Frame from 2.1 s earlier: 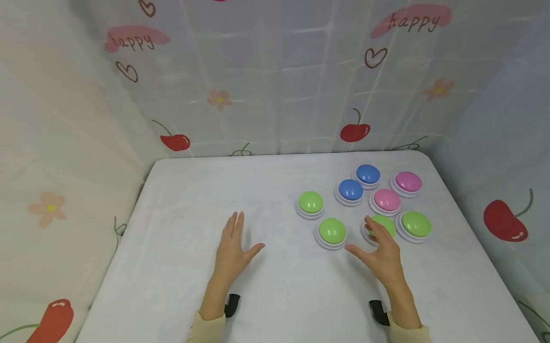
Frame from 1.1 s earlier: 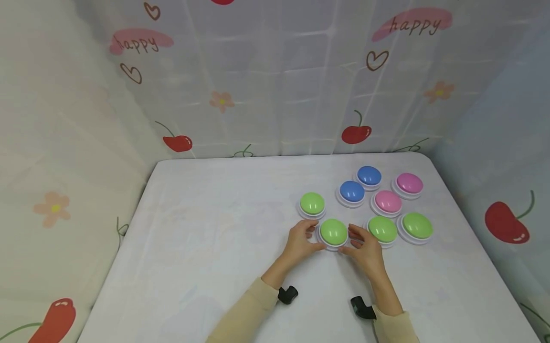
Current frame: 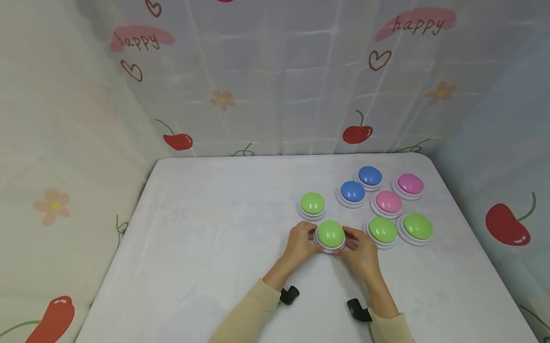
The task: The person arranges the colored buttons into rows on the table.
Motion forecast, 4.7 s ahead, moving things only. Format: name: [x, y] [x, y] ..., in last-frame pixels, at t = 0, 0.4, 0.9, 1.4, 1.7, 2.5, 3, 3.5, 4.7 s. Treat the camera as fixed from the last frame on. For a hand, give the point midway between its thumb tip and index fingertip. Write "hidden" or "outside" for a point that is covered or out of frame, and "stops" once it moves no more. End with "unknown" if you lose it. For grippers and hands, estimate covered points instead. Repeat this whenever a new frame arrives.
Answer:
green button with white base: [330, 235] [315, 232] [288, 218] [265, 206] [255, 200] [241, 196] [239, 200] stops
left hand: [323, 238] [308, 235] [282, 221] [260, 210] [249, 204] [236, 200] [234, 204] [233, 204] [234, 197]
right hand: [342, 239] [326, 235] [299, 221] [276, 208] [265, 201] [251, 198] [249, 200] [249, 201] [254, 203]

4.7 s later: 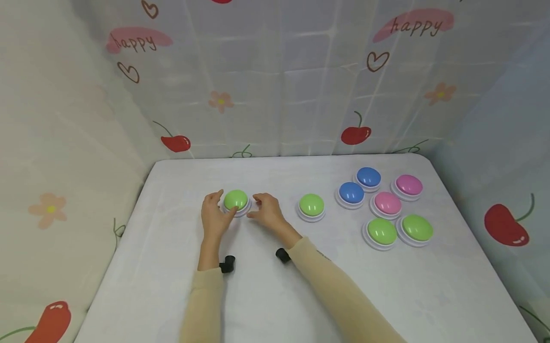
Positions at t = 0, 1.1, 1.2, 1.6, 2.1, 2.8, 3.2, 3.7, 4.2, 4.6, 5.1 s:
green button with white base: [311, 207] [311, 207] [311, 207] [311, 207] [311, 206] [310, 207] [305, 203] [283, 197] [270, 197] stops
left hand: [233, 199] [296, 207] [298, 205] [303, 206] [306, 208] [305, 208] [300, 206] [278, 202] [267, 203] [265, 204] [265, 207]
right hand: [253, 205] [327, 205] [329, 204] [329, 205] [325, 208] [322, 209] [315, 207] [293, 199] [280, 199] stops

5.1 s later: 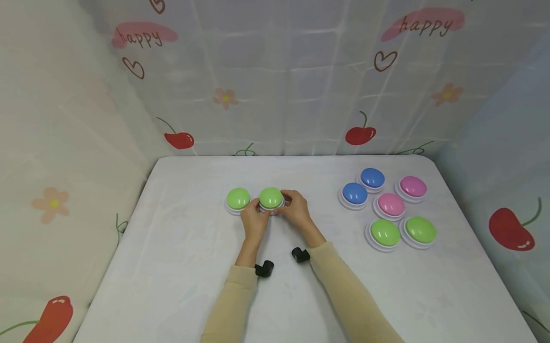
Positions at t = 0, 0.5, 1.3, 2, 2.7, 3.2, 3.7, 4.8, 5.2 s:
blue button with white base: [353, 195] [353, 195] [353, 195] [353, 195] [353, 195] [354, 194] [353, 194] [325, 204] [317, 208]
left hand: [268, 206] [266, 207] [264, 208] [282, 206] [297, 209] [302, 210] [304, 210] stops
right hand: [281, 201] [280, 201] [278, 200] [304, 205] [353, 200] [359, 197] [358, 199] [333, 206] [324, 209]

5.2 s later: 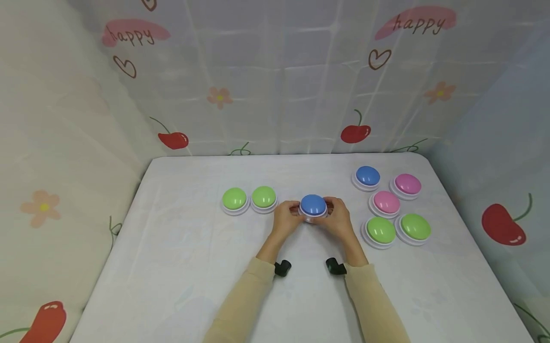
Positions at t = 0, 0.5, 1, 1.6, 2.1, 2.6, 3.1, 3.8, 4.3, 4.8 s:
blue button with white base: [313, 207] [303, 202] [296, 197] stops
left hand: [305, 210] [296, 207] [289, 204] [291, 207] [290, 207] [287, 208] [306, 211] [351, 224] [370, 235] [367, 232]
right hand: [320, 208] [310, 203] [302, 198] [301, 198] [301, 198] [306, 200] [334, 218] [389, 241] [389, 240] [385, 237]

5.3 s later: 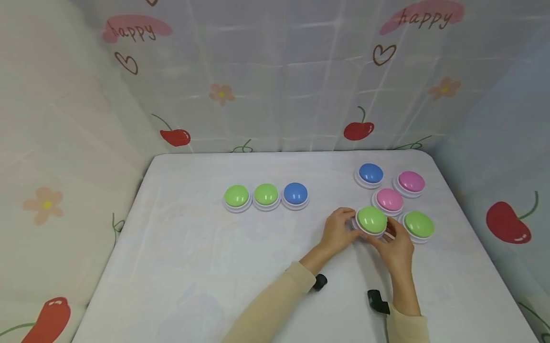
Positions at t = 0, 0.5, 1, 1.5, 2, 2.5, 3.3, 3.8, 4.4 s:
green button with white base: [371, 221] [353, 211] [335, 198] [330, 191] [325, 193] stops
left hand: [362, 223] [345, 213] [329, 203] [324, 202] [322, 205] [323, 205] [321, 206] [324, 207] [341, 226]
right hand: [378, 226] [360, 215] [343, 202] [336, 195] [332, 195] [333, 197] [333, 198] [350, 205] [430, 223]

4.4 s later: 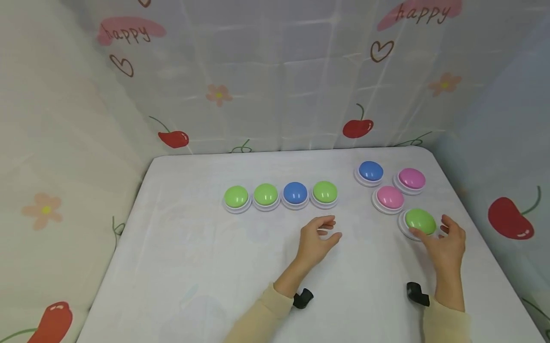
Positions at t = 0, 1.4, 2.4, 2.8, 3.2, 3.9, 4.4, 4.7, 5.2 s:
green button with white base: [419, 223] [378, 230] [293, 232] [260, 227] [244, 226] [234, 227] stops
left hand: [341, 225] [337, 230] [284, 234] [250, 230] [234, 228] [225, 229] stops
right hand: [431, 221] [384, 231] [300, 234] [267, 228] [251, 227] [241, 229] [242, 228] [242, 228] [269, 230]

